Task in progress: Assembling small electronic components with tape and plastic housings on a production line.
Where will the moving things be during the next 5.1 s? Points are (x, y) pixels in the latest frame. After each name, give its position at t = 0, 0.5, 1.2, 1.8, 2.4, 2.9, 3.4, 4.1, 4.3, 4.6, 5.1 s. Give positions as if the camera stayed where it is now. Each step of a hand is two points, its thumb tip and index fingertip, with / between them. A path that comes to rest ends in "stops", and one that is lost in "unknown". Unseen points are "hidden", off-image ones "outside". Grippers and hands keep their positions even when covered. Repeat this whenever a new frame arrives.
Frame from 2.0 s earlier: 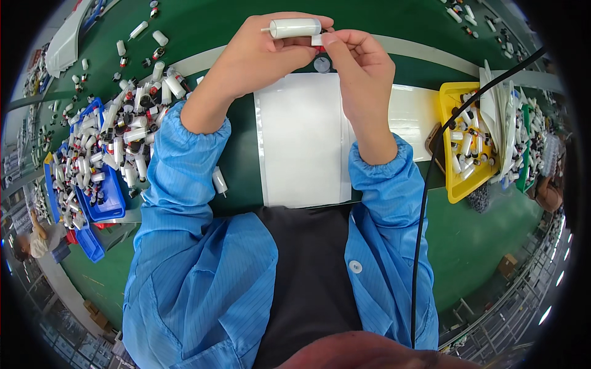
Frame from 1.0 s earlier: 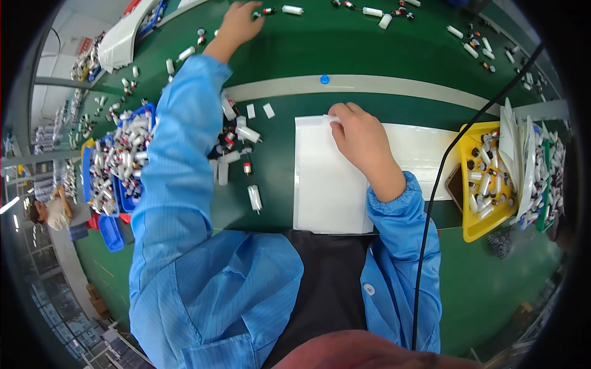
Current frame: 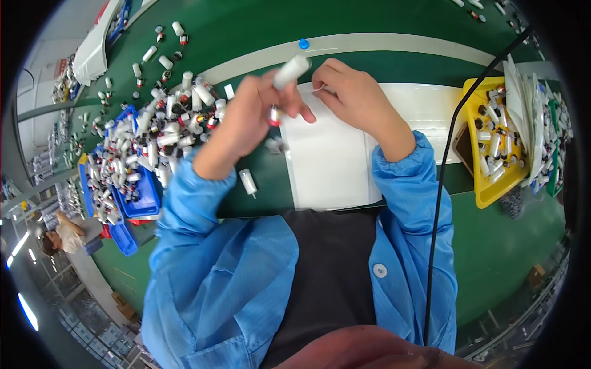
white cylinder wired assembly: (288, 76) (300, 44) (363, 36) (316, 4) (315, 11) (326, 18) (323, 21) (296, 43) (233, 9) hidden hidden
small white tape piece: hidden (339, 45) (389, 15) (373, 23) (365, 32) (347, 41) (349, 42) (337, 49) hidden hidden hidden
small white tape piece: hidden hidden (425, 3) (395, 10) (395, 8) (376, 10) (375, 20) (360, 13) (368, 29) (362, 29) (371, 12)
left hand: (271, 73)/(297, 92) (279, 51)/(308, 64) (349, 42)/(372, 62) (312, 15)/(344, 13) (332, 35)/(334, 11) (337, 38)/(342, 18) (342, 45)/(347, 23) (325, 49)/(333, 20) (222, 29)/(217, 12) outside outside
right hand: (321, 90)/(321, 86) (343, 54)/(350, 47) (370, 41)/(421, 12) (350, 54)/(384, 18) (352, 54)/(388, 22) (355, 43)/(379, 21) (354, 45)/(382, 29) (357, 44)/(356, 26) (374, 38)/(372, 35) (365, 40)/(368, 38) (337, 56)/(372, 26)

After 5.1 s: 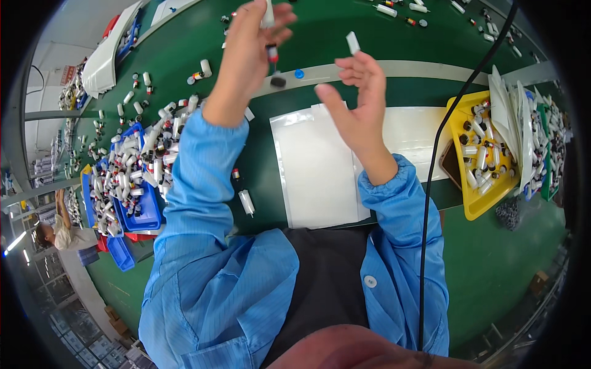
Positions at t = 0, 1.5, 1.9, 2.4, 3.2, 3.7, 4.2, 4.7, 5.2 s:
white cylinder wired assembly: (269, 23) (295, 65) (282, 76) (224, 78) (161, 88) stops
white cylinder wired assembly: hidden hidden hidden hidden (242, 29) (300, 107) (274, 41) (287, 52) (304, 58)
small white tape piece: (353, 42) (330, 73) (335, 70) hidden hidden hidden hidden hidden hidden
small white tape piece: hidden hidden hidden hidden hidden (329, 88) (343, 57) (357, 52) (350, 47)
left hand: (261, 2)/(276, 5) (322, 78)/(329, 55) (324, 77)/(331, 59) (191, 47)/(184, 36) (246, 15)/(251, 13) (300, 110)/(310, 114) (277, 35)/(302, 33) (307, 48)/(337, 47) (334, 75)/(336, 48)
right hand: (324, 86)/(355, 55) (337, 73)/(337, 73) (340, 74)/(337, 69) (326, 110)/(317, 97) (324, 112)/(320, 109) (335, 84)/(333, 79) (350, 75)/(383, 36) (341, 81)/(385, 41) (348, 75)/(382, 37)

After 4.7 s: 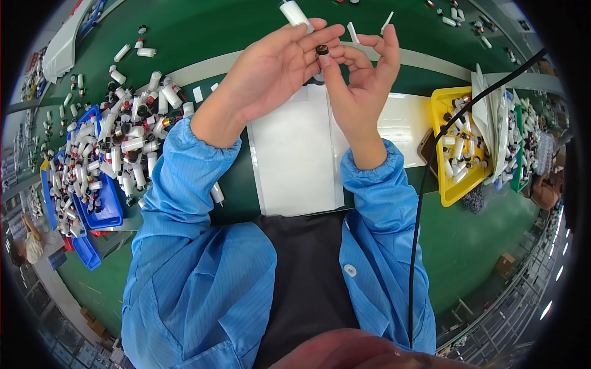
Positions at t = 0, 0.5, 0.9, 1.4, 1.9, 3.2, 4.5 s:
white cylinder wired assembly: (298, 18) (318, 29) (308, 31) (310, 48) (292, 47) (189, 9) (189, 9)
white cylinder wired assembly: hidden hidden hidden hidden hidden outside (317, 24)
small white tape piece: (353, 32) (345, 26) (334, 53) (320, 59) (323, 53) hidden hidden
small white tape piece: (387, 22) (376, 20) (361, 102) (344, 100) (335, 100) (330, 43) hidden
left hand: (298, 21)/(331, 24) (325, 54)/(329, 25) (320, 45)/(325, 26) (323, 55)/(331, 35) (319, 60)/(324, 42) outside (313, 62)/(326, 33)
right hand: (329, 61)/(385, 26) (340, 55)/(381, 22) (358, 54)/(344, 44) (336, 52)/(329, 47) (335, 53)/(334, 47) (340, 51)/(353, 40) (308, 68)/(322, 63)

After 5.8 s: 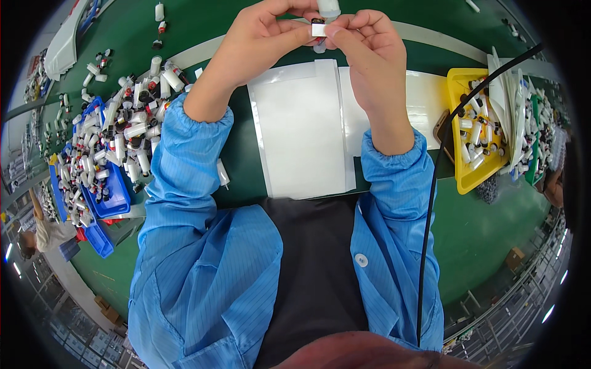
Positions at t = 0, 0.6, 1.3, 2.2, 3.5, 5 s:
white cylinder wired assembly: (327, 11) (355, 19) (145, 22) hidden hidden hidden
white cylinder wired assembly: hidden hidden hidden (274, 57) (298, 76) (321, 84)
small white tape piece: hidden hidden hidden hidden (328, 19) (357, 26)
left hand: (312, 31)/(323, 10) (312, 35)/(326, 18) (151, 16)/(145, 3) (272, 56)/(287, 59) (308, 78)/(306, 72) (322, 91)/(324, 75)
right hand: (340, 33)/(350, 24) (336, 36)/(340, 18) (332, 74)/(323, 64) (335, 65)/(331, 62) (342, 61)/(333, 31) (350, 58)/(365, 25)

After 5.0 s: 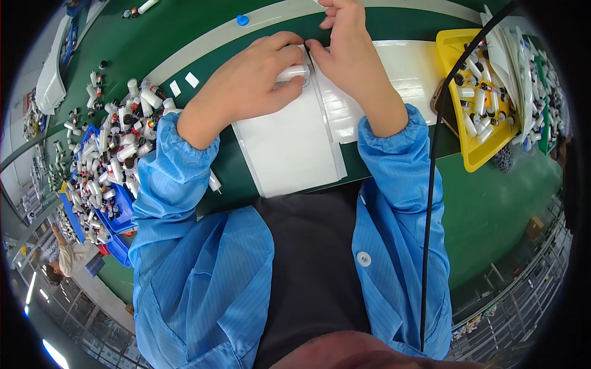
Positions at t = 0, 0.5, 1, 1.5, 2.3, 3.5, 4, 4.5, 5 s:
white cylinder wired assembly: (294, 73) (294, 70) (274, 78) (283, 89) (284, 91) (286, 90) (277, 88) (293, 110) (244, 42)
small white tape piece: (320, 3) (304, 11) (288, 20) (273, 30) (281, 26) (299, 34) outside (306, 9) outside
small white tape piece: hidden hidden hidden hidden hidden hidden hidden (300, 43) (267, 11)
glossy white backing sheet: hidden hidden hidden (293, 127) (293, 127) (293, 127) (306, 93) (325, 108) (325, 108)
left hand: (295, 79)/(295, 62) (295, 76)/(298, 60) (276, 86)/(281, 76) (286, 94)/(287, 82) (288, 97)/(286, 88) (292, 102)/(294, 91) (288, 102)/(292, 87) (290, 114)/(291, 104) (219, 49)/(255, 47)
right hand: (321, 38)/outside (311, 37)/outside (314, 43)/(303, 6) (302, 57)/(277, 38) (304, 56)/(286, 31) (314, 60)/(306, 41) (314, 30)/outside (306, 29)/(313, 8) (280, 11)/outside

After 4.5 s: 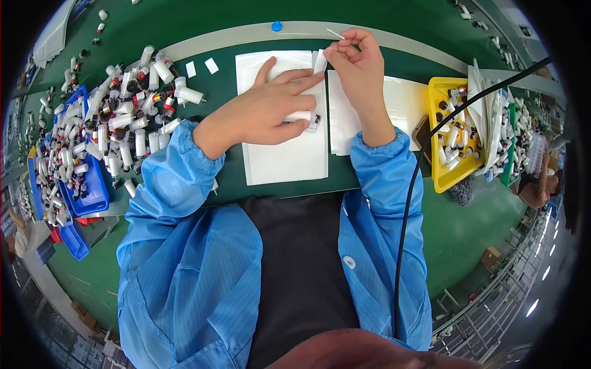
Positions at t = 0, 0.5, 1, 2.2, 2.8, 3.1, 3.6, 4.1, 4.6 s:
white cylinder wired assembly: (301, 117) (291, 45) (260, 32) outside (291, 2) outside (302, 1) (295, 6) (299, 16)
small white tape piece: (335, 34) (351, 1) (355, 4) outside outside outside (369, 5) (347, 10) outside
small white tape piece: (320, 61) (316, 27) (314, 29) (333, 6) (325, 1) (344, 19) (327, 24) (311, 27) (332, 45)
left hand: (298, 120)/(300, 111) (276, 42)/(298, 52) (243, 17)/(276, 31) (295, 12)/(317, 12) (308, 36)/(315, 18) (298, 15)/(308, 4) (301, 18)/(313, 6) (300, 23)/(315, 10) (321, 41)/(340, 35)
right hand: (329, 51)/(341, 35) (328, 31)/(358, 8) (329, 34)/(360, 10) (303, 42)/(372, 2) (307, 41)/outside (348, 30)/(384, 9) (347, 32)/(374, 8) (326, 29)/(353, 13) (336, 42)/(346, 2)

